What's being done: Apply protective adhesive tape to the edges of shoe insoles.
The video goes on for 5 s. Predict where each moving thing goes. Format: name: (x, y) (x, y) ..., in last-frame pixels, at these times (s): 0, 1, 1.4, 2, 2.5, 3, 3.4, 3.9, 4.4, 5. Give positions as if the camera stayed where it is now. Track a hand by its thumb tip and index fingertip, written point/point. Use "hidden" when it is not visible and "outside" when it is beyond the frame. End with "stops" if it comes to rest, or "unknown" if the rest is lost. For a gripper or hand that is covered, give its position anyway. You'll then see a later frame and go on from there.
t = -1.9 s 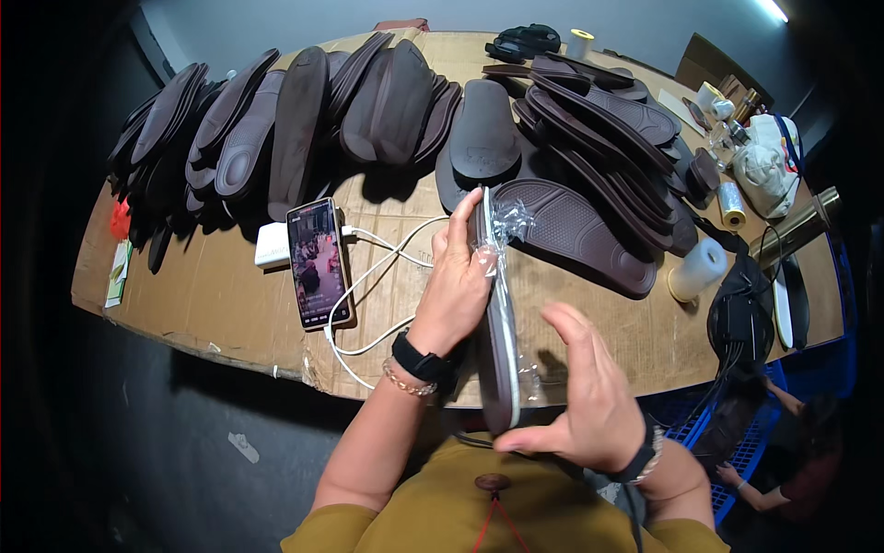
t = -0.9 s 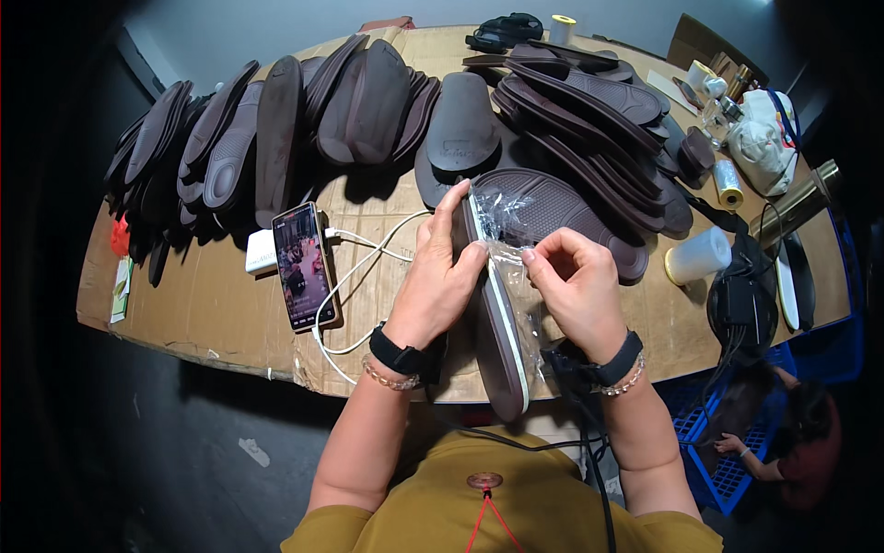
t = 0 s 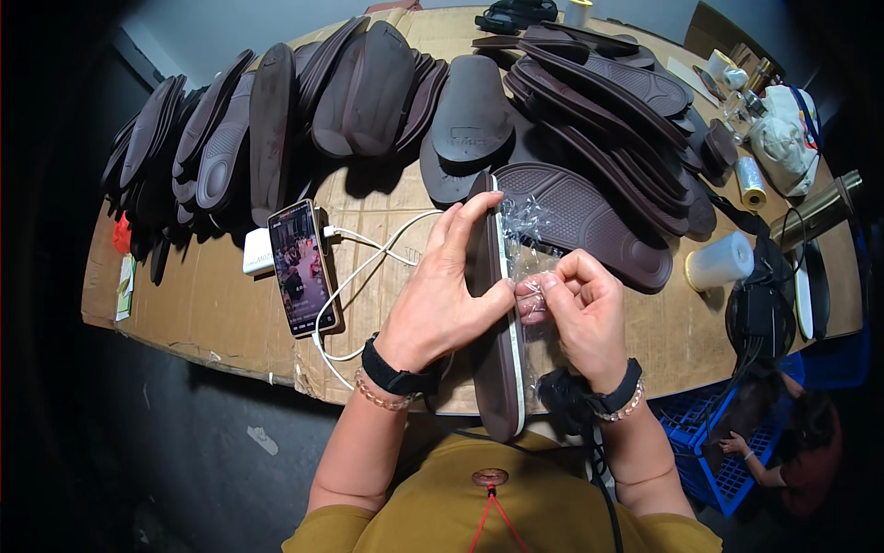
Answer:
dark brown insole with white edge: (497, 311) (499, 303) (495, 301) (525, 348) (517, 346) (526, 345) (525, 345) (523, 349) (513, 353) (515, 347)
clear adhesive tape strip: (528, 276) (516, 268) (508, 263) (521, 337) (503, 355) (519, 349) (515, 344) (500, 342) (475, 335) (478, 330)
left hand: (495, 282)/(493, 193) (482, 207)/(464, 169) (456, 235)/(424, 175) (457, 408)/(423, 312) outside outside (509, 383)/(479, 347) (452, 359)/(456, 348) (451, 372)/(420, 290) (464, 384)/(434, 292)
right hand: (539, 274)/(542, 283) (528, 252)/(533, 265) (528, 268)/(532, 278) (542, 385)/(554, 380) (534, 385)/(548, 371) (544, 365)/(548, 347) (526, 364)/(537, 355) (527, 370)/(537, 350) (501, 323)/(514, 322) (494, 321)/(509, 319)

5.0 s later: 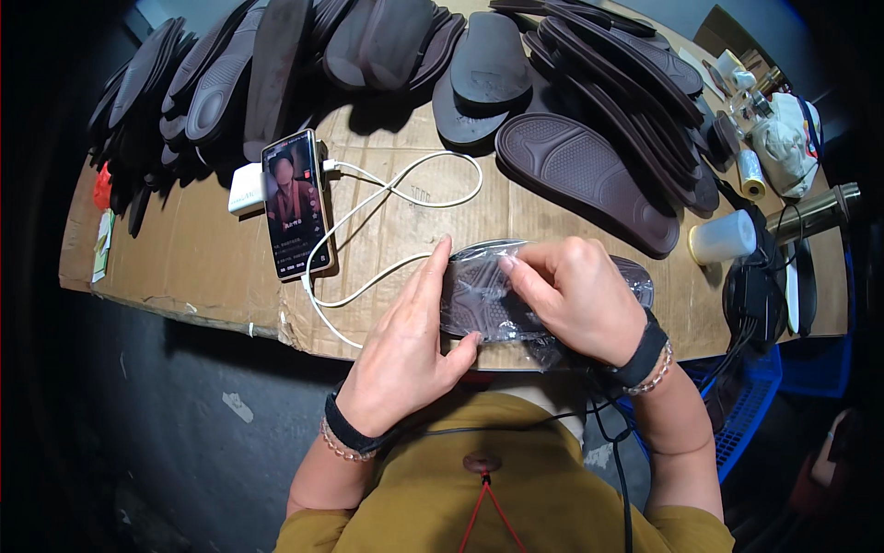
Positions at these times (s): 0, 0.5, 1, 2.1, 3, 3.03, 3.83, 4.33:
dark brown insole with white edge: (528, 297) (530, 287) (563, 278) (579, 280) (557, 272) (556, 271) (576, 267) (547, 253)
clear adhesive tape strip: (489, 276) (499, 263) (536, 247) (580, 242) (561, 225) (560, 224) (586, 227) (559, 230)
left hand: (468, 337)/(445, 232) (466, 336)/(448, 237) (461, 326)/(463, 251) (541, 243)/(535, 230) (531, 213)/(517, 201) (528, 209)/(512, 198) (553, 248)/(561, 202) (561, 289)/(567, 279)
right hand: (508, 267)/(522, 268) (540, 281)/(526, 271) (559, 297)/(572, 278) (606, 294)/(617, 291) (588, 281)/(600, 276) (589, 281)/(601, 276) (603, 274)/(618, 244) (610, 230)/(618, 234)

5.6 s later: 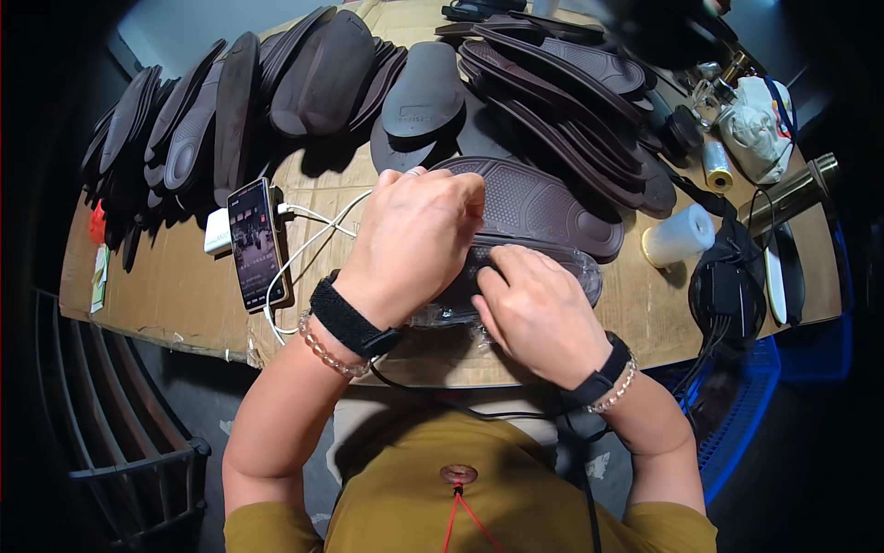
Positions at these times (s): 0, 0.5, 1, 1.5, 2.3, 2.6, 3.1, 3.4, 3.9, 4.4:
clear adhesive tape strip: (492, 243) (499, 244) (463, 246) (463, 246) (447, 265) (452, 265) (453, 277) (445, 286) (440, 288) (432, 289)
left hand: (469, 216)/(467, 211) (464, 186)/(464, 170) (582, 409)/(590, 320) outside/(405, 521) (424, 327)/(379, 253) (418, 324)/(380, 250) (446, 347)/(440, 335) (448, 349)/(445, 325) (446, 349)/(442, 317) (446, 350)/(443, 318)
right hand: (478, 296)/(494, 292) (487, 285)/(490, 249) (498, 283)/(504, 273) (485, 282)/(495, 275) (456, 283)/(463, 278) (458, 265)/(466, 266) (460, 267)/(458, 273) (456, 281)/(441, 286) (446, 306)/(452, 308) (432, 295)/(441, 304)

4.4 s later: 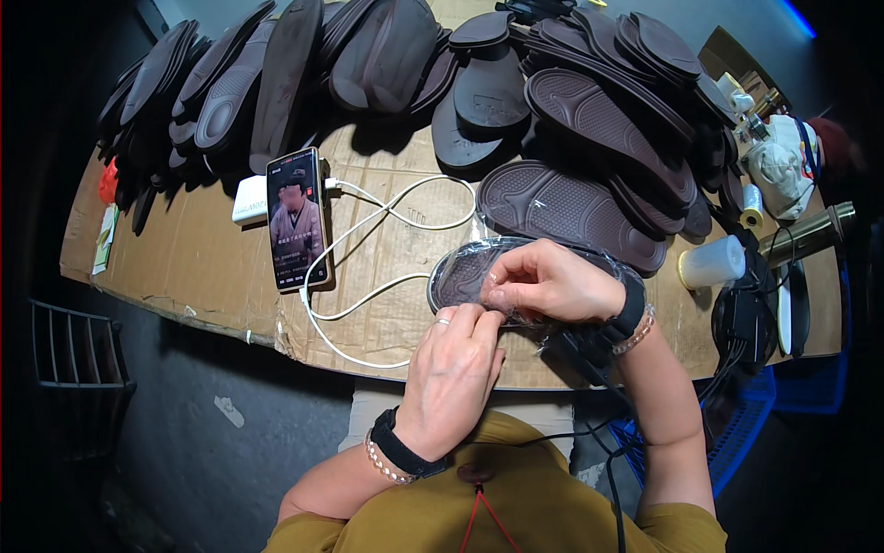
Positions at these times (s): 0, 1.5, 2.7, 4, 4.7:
clear adhesive tape strip: (483, 288) (522, 277) (529, 267) (546, 297) (538, 296)
left hand: (494, 352)/(498, 319) (491, 349)/(500, 302) (492, 338)/(484, 278) (508, 332)/(528, 299) (526, 318)/(521, 282)
right hand: (489, 295)/(495, 304) (554, 250)/(558, 255) (553, 263)/(567, 263) (569, 337)/(569, 327) (555, 296)/(563, 290)

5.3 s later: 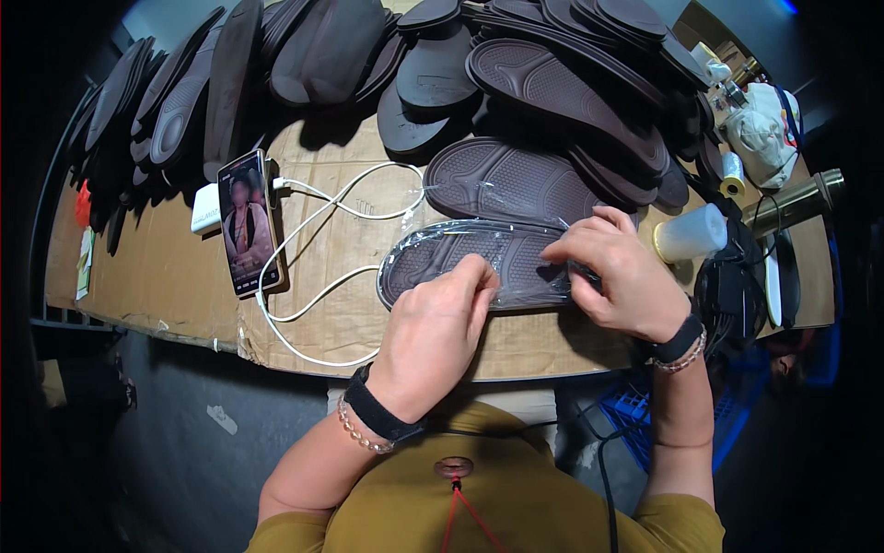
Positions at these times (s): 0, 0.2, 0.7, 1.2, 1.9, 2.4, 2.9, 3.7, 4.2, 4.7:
clear adhesive tape strip: (517, 281) (519, 282) (521, 282) (519, 277) (526, 264) (506, 270) (510, 272) (494, 254) (494, 250) (533, 245)
left hand: (488, 290)/(483, 284) (489, 293)/(484, 287) (493, 301)/(487, 293) (486, 309)/(484, 300) (485, 307)/(485, 278) (493, 306)/(496, 284) (493, 308)/(496, 287) (478, 298)/(472, 266) (464, 311)/(486, 273) (467, 301)/(483, 255)
right hand: (571, 273)/(555, 260) (570, 277)/(558, 268) (563, 269)/(563, 264) (552, 284)/(561, 285) (578, 256)/(585, 256) (520, 260)/(518, 240) (529, 266)/(536, 262) (505, 231)/(518, 227) (499, 224)/(514, 228) (578, 186)/(593, 191)

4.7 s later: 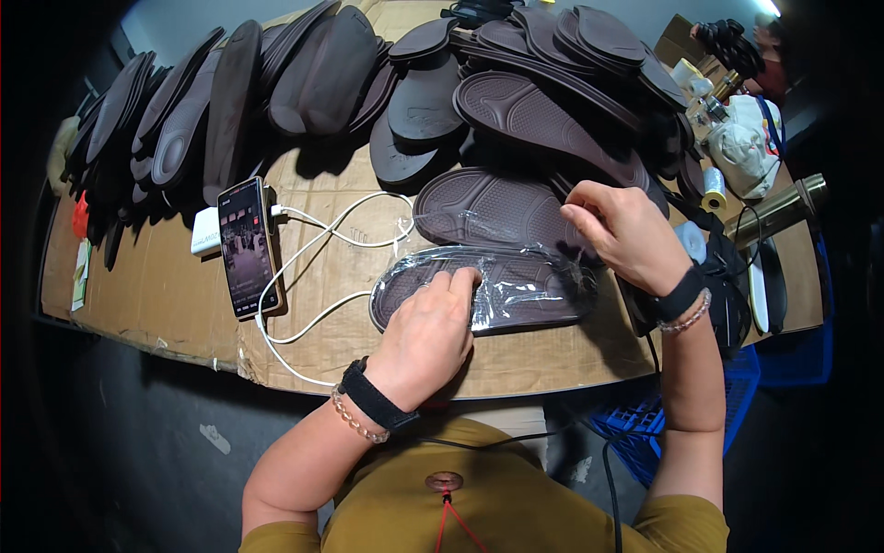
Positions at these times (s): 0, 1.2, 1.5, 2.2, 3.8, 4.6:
clear adhesive tape strip: (518, 270) (538, 248) (527, 248) (549, 245) (540, 260) (504, 260)
left hand: (456, 323)/(471, 279) (509, 322)/(542, 281) (508, 318)/(540, 282) (511, 323)/(551, 278) (520, 337)/(548, 273) (442, 244)/(441, 220)
right hand: (559, 212)/(575, 216) (590, 233)/(588, 220) (582, 252)/(565, 246) (602, 249)/(608, 254) (599, 265)/(601, 256) (584, 259)/(585, 261)

